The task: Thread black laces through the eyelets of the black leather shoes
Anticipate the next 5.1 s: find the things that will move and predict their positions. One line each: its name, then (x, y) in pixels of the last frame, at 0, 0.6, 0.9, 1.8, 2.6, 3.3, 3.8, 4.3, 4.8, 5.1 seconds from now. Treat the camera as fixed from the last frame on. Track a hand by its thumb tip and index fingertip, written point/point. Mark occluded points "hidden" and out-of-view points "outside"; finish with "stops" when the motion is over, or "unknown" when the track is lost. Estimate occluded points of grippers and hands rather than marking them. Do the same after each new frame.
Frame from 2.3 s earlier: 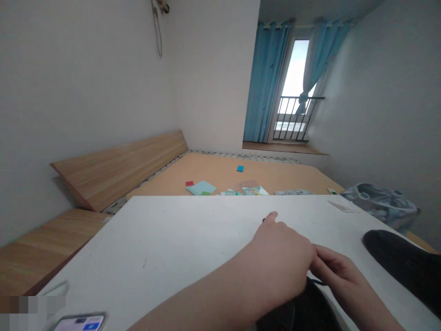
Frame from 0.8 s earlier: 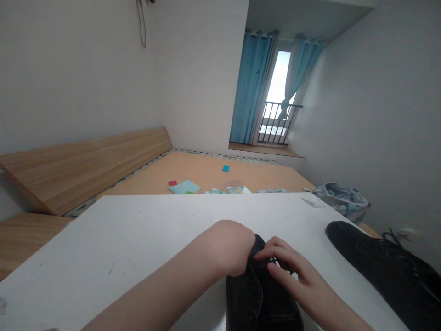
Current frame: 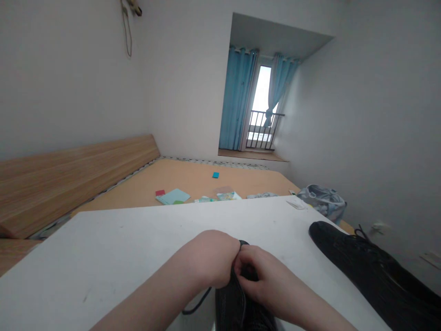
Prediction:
black leather shoe: (240, 302) (249, 288) stops
black shoelace: (203, 299) (257, 253) (265, 248) (264, 253) (253, 258) (248, 248) (252, 235) (268, 265) (310, 279) (298, 307)
left hand: (226, 269)/(230, 272) (257, 227)/(259, 230) (259, 222)/(262, 221) (282, 230)/(275, 239) (225, 258)/(225, 262) (224, 246)/(226, 247) (243, 223)/(247, 224) (249, 233)/(258, 230) (257, 246)/(265, 255) (257, 249)/(264, 255)
right hand: (241, 278)/(237, 278) (261, 229)/(263, 246) (261, 224)/(255, 231) (271, 231)/(252, 227) (252, 238)/(254, 254) (250, 239)/(253, 253) (252, 236)/(253, 251) (261, 247)/(274, 266) (364, 246)/(368, 280) (355, 260)/(384, 318)

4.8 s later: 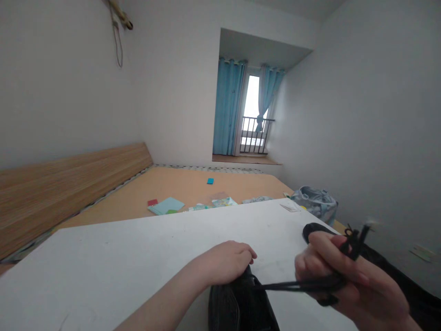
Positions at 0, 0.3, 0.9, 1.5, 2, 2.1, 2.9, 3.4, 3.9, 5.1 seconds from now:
black leather shoe: (240, 302) (241, 303) (241, 309) (241, 309) (243, 317) (244, 318) (244, 320) (245, 321) (246, 323) (239, 315)
black shoelace: (296, 286) (282, 319) (269, 233) (241, 268) (263, 286) (264, 286) (266, 284) (267, 285) (270, 288) (230, 291)
left hand: (249, 253)/(258, 262) (249, 257)/(257, 263) (272, 261)/(270, 273) (198, 183)/(203, 177) (251, 290)/(256, 295) (253, 295)/(258, 298) (255, 297)/(259, 301) (255, 299)/(257, 303) (259, 294)/(257, 296) (211, 301)/(213, 325)
right hand: (342, 248)/(352, 283) (331, 264)/(366, 323) (284, 192)/(284, 205) (277, 246)/(279, 254) (268, 298)/(271, 313) (270, 299)/(271, 310) (277, 305)/(278, 317) (274, 302)/(281, 317) (268, 293)/(270, 301) (242, 294)/(236, 300)

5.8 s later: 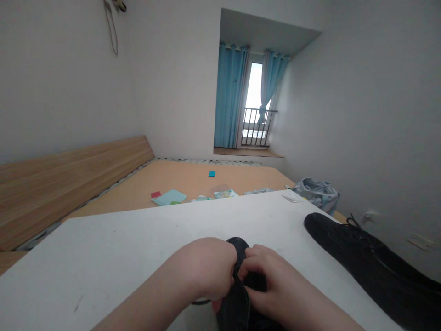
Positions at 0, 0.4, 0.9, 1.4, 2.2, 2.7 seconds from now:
black leather shoe: (243, 296) (253, 295) stops
black shoelace: (236, 274) (260, 254) (270, 256) (271, 251) (274, 254) (273, 259)
left hand: (227, 286)/(227, 309) (243, 265)/(232, 299) (265, 242)/(266, 264) (268, 226)/(268, 232) (281, 231)/(278, 232) (280, 235)/(281, 233)
right hand: (245, 289)/(239, 291) (267, 235)/(266, 245) (267, 235)/(269, 248) (270, 229)/(267, 245) (275, 233)/(266, 242) (274, 234)/(271, 250)

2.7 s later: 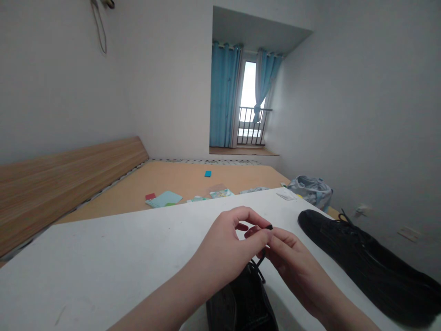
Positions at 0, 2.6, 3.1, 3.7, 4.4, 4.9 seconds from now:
black leather shoe: (240, 298) hidden (238, 297) (238, 297) (241, 309) (243, 311)
black shoelace: (260, 259) (252, 244) (256, 240) (246, 264) (262, 275) (262, 272)
right hand: (262, 233)/(259, 250) (247, 205)/(247, 224) (251, 214)/(252, 222) (278, 197)/(279, 204) (271, 301)/(273, 302) (271, 298)/(277, 298)

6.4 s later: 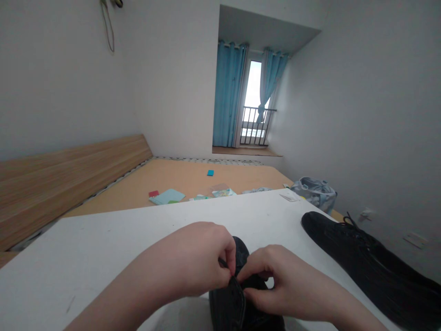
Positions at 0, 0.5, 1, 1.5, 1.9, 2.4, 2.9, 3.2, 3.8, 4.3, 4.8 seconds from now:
black shoelace: (236, 278) (233, 279) (234, 279) (234, 277) (260, 256) (250, 254) (256, 257) (255, 256) (240, 250) (254, 259) (260, 252)
left hand: (221, 277)/(231, 285) (222, 285)/(224, 294) (222, 290)/(228, 286) (219, 295)/(225, 283) (265, 239)/(259, 264) (254, 210)/(257, 221) (275, 226)/(290, 237) (275, 224)/(286, 235) (253, 294)/(256, 273) (257, 309)/(255, 293) (259, 278)/(258, 286)
right hand: (252, 296)/(235, 294) (245, 297)/(233, 301) (245, 298)/(231, 305) (237, 283)/(232, 286) (263, 223)/(261, 230) (261, 216)/(256, 228) (264, 222)/(250, 220) (267, 223)/(251, 240) (253, 263)/(246, 263) (246, 240)/(256, 273) (252, 219)/(252, 235)

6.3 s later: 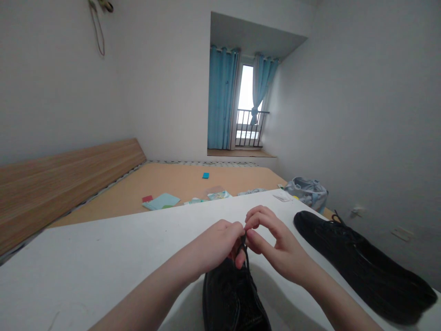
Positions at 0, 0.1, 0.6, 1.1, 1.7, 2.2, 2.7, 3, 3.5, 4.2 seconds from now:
black leather shoe: (233, 294) (233, 294) (233, 294) (233, 294) (234, 298) (243, 291) (256, 290) (265, 288) (279, 293) (278, 294)
black shoelace: (245, 252) (247, 252) (238, 261) (240, 253) (255, 275) (268, 288) (276, 294) (273, 285) (273, 285) (291, 292)
left hand: (244, 231)/(252, 260) (246, 232)/(252, 258) (245, 248)/(245, 248) (243, 232)/(239, 256) (231, 258)/(216, 296) (221, 280)/(212, 305) (248, 302)/(255, 285) (257, 300)/(258, 294) (279, 311)/(278, 292) (255, 272)/(253, 295)
right hand: (247, 229)/(248, 237) (247, 230)/(252, 244) (235, 259)/(246, 260) (238, 244)/(235, 257) (262, 226)/(262, 249) (285, 255)/(279, 275) outside/(265, 282) (282, 327)/(272, 287) outside/(293, 291) (325, 305)/(319, 309)

